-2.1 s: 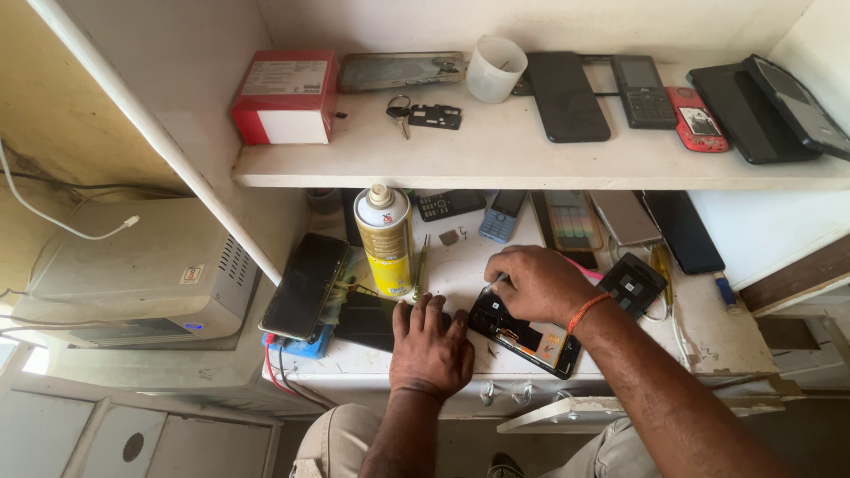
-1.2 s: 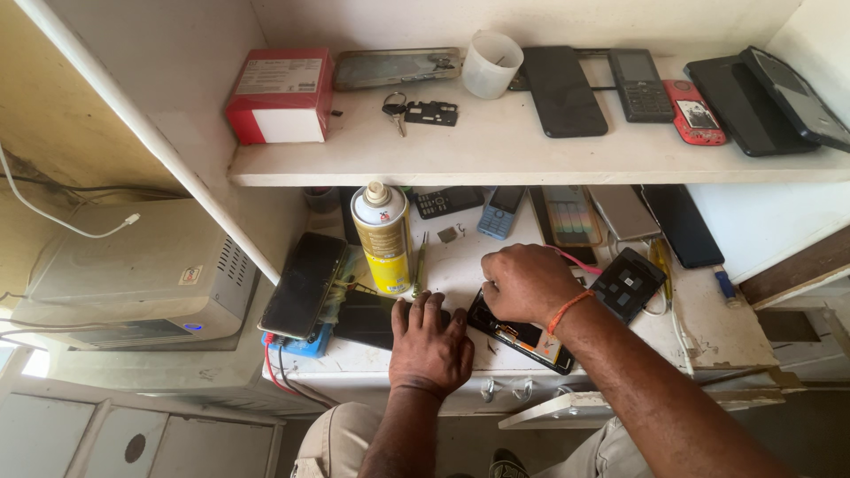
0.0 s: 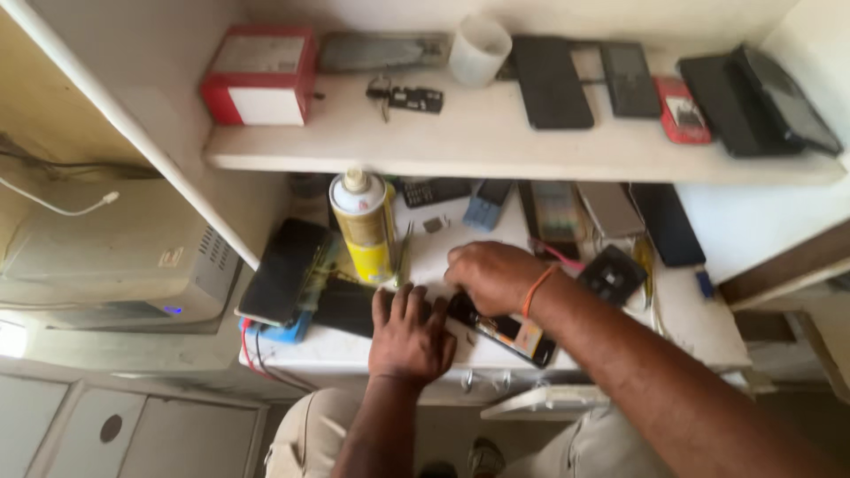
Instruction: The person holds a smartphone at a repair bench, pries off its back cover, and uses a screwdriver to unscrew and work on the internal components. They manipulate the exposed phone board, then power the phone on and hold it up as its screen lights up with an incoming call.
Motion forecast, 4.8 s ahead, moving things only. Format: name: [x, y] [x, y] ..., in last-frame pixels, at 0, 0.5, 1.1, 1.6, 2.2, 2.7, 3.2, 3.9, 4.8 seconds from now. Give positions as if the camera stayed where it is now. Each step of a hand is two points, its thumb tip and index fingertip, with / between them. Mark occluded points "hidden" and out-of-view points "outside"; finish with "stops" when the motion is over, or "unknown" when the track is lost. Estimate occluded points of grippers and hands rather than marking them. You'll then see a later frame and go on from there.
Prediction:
silver precision screwdriver: hidden [460, 280] [472, 273] [467, 278] [473, 275] [472, 274] [467, 268] [476, 258] [466, 265]
left hand: [448, 336]/[440, 297] [446, 319]/[418, 287] [426, 315]/[397, 290] [436, 320]/[407, 300] [448, 319]/[413, 299] [448, 319]/[415, 296] [447, 317]/[416, 300] stops
right hand: [474, 282]/[463, 284] [474, 296]/[452, 285] [478, 286]/[465, 273] [472, 285]/[456, 271] [470, 283]/[464, 268] [467, 273]/[461, 258] [467, 276]/[465, 261] [469, 268]/[467, 243] [457, 278]/[454, 238]

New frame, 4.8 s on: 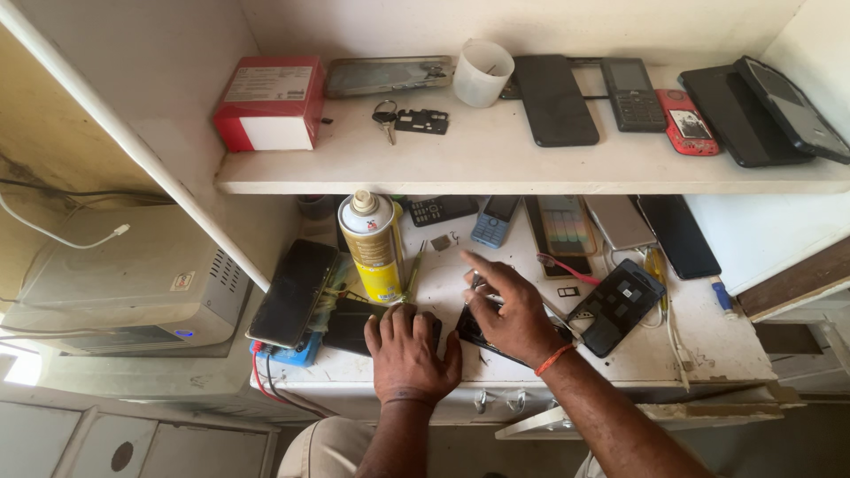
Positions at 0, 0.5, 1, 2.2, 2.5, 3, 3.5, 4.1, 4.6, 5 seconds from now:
silver precision screwdriver: [475, 283] [476, 282] [477, 285] [478, 286] [482, 285] [486, 283] [479, 284] [526, 278] [514, 289] [512, 295]
right hand: [467, 296]/[463, 256] [471, 290]/[466, 255] [471, 296]/[466, 255] [474, 296]/[467, 253] [474, 295]/[470, 253] [479, 294]/[479, 244] [480, 297]/[472, 247] [525, 281]/[532, 258] [512, 294]/[520, 289] [520, 310]/[510, 289]

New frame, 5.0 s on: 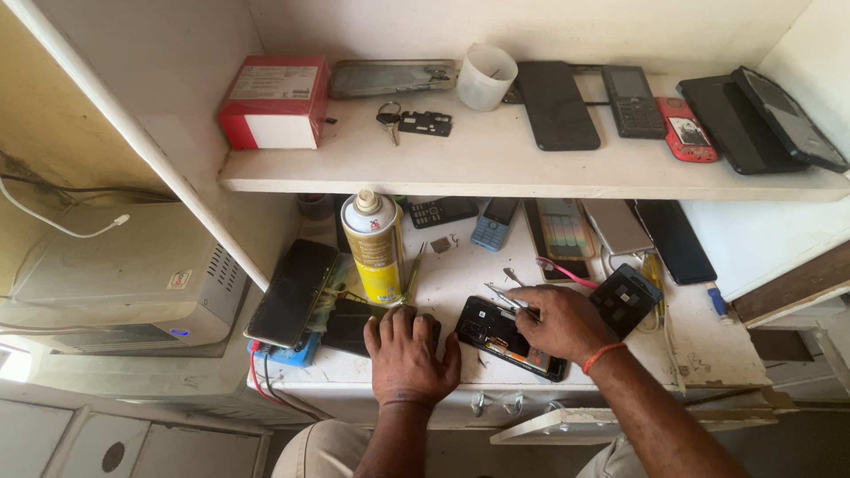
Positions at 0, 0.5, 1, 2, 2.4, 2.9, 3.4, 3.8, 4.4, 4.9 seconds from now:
silver precision screwdriver: [510, 299] [509, 303] [507, 306] [509, 289] [510, 289] [507, 287] [509, 286] [514, 278] [527, 283] [528, 293]
right hand: [518, 314]/[508, 293] [511, 313]/[491, 284] [515, 312]/[496, 279] [490, 296]/[496, 293] [490, 294]/[496, 292] [490, 292]/[495, 290] [492, 290]/[496, 288] [506, 280]/[510, 277] [527, 288]/[532, 281] [521, 294]/[526, 293]

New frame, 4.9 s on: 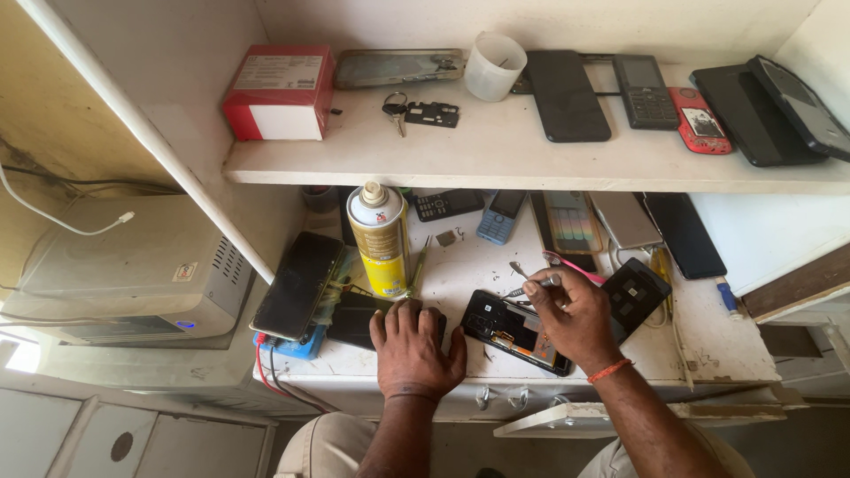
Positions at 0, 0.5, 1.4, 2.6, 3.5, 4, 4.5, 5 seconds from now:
silver precision screwdriver: [534, 287] [528, 283] [526, 283] [528, 275] [535, 275] [524, 303] [524, 299] [545, 279]
right hand: [527, 288]/[532, 287] [519, 284]/[525, 282] [517, 283]/[524, 282] [525, 272]/[530, 271] [530, 275]/[537, 272] [522, 311]/[514, 286] [524, 309]/[513, 267] [537, 301]/[537, 278]

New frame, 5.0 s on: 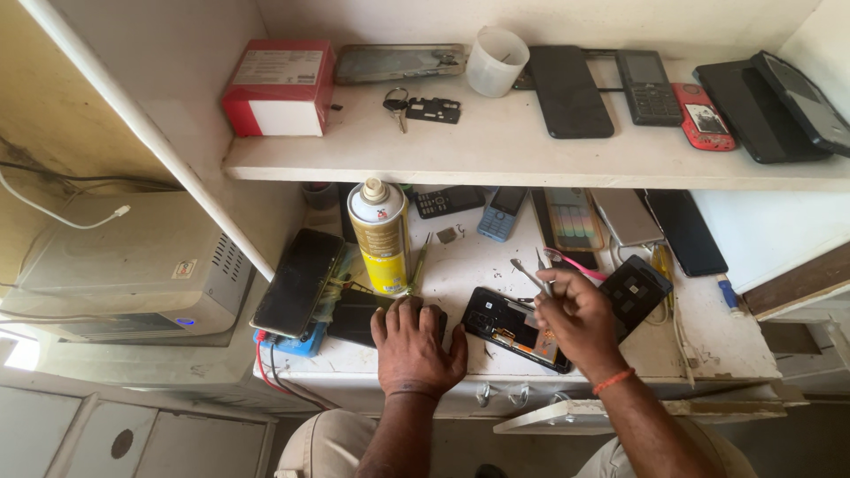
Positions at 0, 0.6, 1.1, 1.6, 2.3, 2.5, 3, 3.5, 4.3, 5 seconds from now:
silver precision screwdriver: [546, 276] [552, 352] [553, 297] [536, 313] [521, 319] [538, 313] [560, 305] [549, 309] [551, 312] [549, 317]
left hand: [458, 332]/[429, 318] [454, 333]/[430, 314] [450, 332]/[431, 312] [449, 333]/[435, 316] [450, 332]/[437, 314] [442, 324]/[415, 300] [426, 319]/[414, 301] [431, 323]/[417, 304] stops
right hand: [538, 298]/[538, 275] [530, 378]/[550, 332] [539, 305]/[541, 295] [528, 322]/[553, 282] [517, 329]/[529, 294] [535, 321]/[560, 282] [560, 307]/[590, 275] [546, 314]/[570, 278] stops

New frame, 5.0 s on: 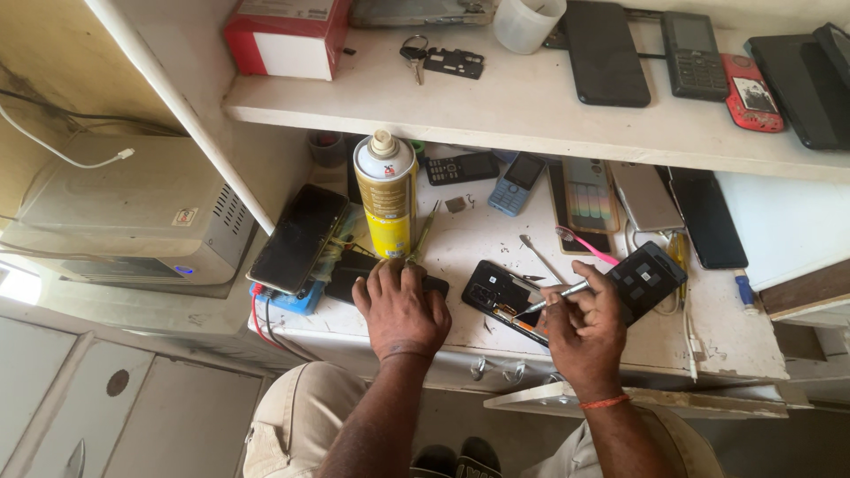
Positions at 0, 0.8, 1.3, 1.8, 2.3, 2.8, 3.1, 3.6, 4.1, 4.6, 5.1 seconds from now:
silver precision screwdriver: [552, 297] [595, 308] [599, 302] [606, 297] [595, 300] [590, 299] [588, 298] [568, 298] [576, 299] [602, 293] [597, 299]
left hand: [433, 294]/[419, 274] [438, 295]/[424, 275] [432, 292]/[424, 279] [430, 292]/[423, 281] [429, 293]/[422, 281] [430, 292]/[421, 281] [448, 293]/[423, 278] stops
right hand: [552, 297]/[577, 265] [585, 313]/[597, 276] [589, 300]/[611, 268] [606, 292]/[631, 261] [586, 299]/[607, 267] [582, 305]/[593, 261] [580, 299]/[598, 261] [560, 304]/[569, 269] [572, 306]/[581, 260] [608, 291]/[626, 256] [597, 296]/[609, 260]

